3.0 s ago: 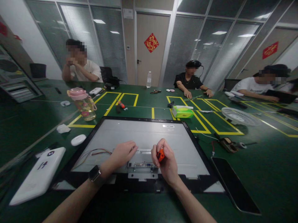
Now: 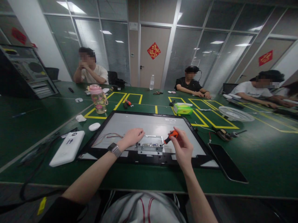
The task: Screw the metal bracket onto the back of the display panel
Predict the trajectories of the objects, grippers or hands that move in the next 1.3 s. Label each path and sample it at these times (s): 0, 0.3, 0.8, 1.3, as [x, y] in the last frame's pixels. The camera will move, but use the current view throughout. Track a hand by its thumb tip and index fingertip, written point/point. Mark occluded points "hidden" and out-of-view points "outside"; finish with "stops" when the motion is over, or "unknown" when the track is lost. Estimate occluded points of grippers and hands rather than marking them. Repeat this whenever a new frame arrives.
orange and black screwdriver: [168, 139] [168, 139] [169, 139] [176, 146]
right hand: [171, 137]/[173, 128] [173, 138]/[172, 128] [171, 138]/[172, 129] [177, 149]/[174, 146]

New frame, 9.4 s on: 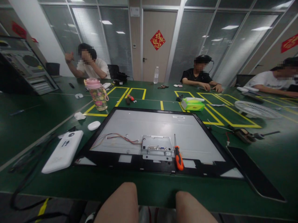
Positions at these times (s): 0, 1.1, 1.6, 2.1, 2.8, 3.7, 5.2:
orange and black screwdriver: [177, 154] [177, 154] [177, 154] [177, 154] [177, 111] [173, 135] [171, 133]

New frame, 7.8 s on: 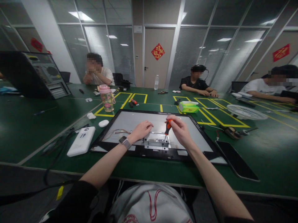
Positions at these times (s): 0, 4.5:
orange and black screwdriver: [168, 129] [158, 129]
left hand: [152, 126]/[154, 128] [161, 125]/[159, 121]

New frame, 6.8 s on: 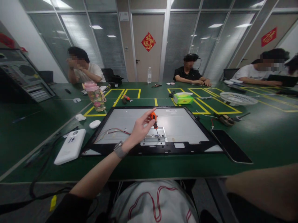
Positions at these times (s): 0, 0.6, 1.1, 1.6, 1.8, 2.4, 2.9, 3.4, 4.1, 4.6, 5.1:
orange and black screwdriver: [155, 123] [158, 123] [158, 126] [156, 126] [156, 125] [155, 126] [155, 125] [156, 125] [158, 124] [166, 124] [167, 123]
left hand: [154, 121]/[155, 110] [162, 116]/[165, 113] [163, 119]/[164, 116] [160, 120]/[160, 115] [159, 120]/[160, 113] [154, 117]/[160, 113] [153, 116]/[158, 112] [154, 118]/[159, 110] [159, 119]/[161, 111] [141, 123]/[145, 123] [140, 125]/[143, 124]

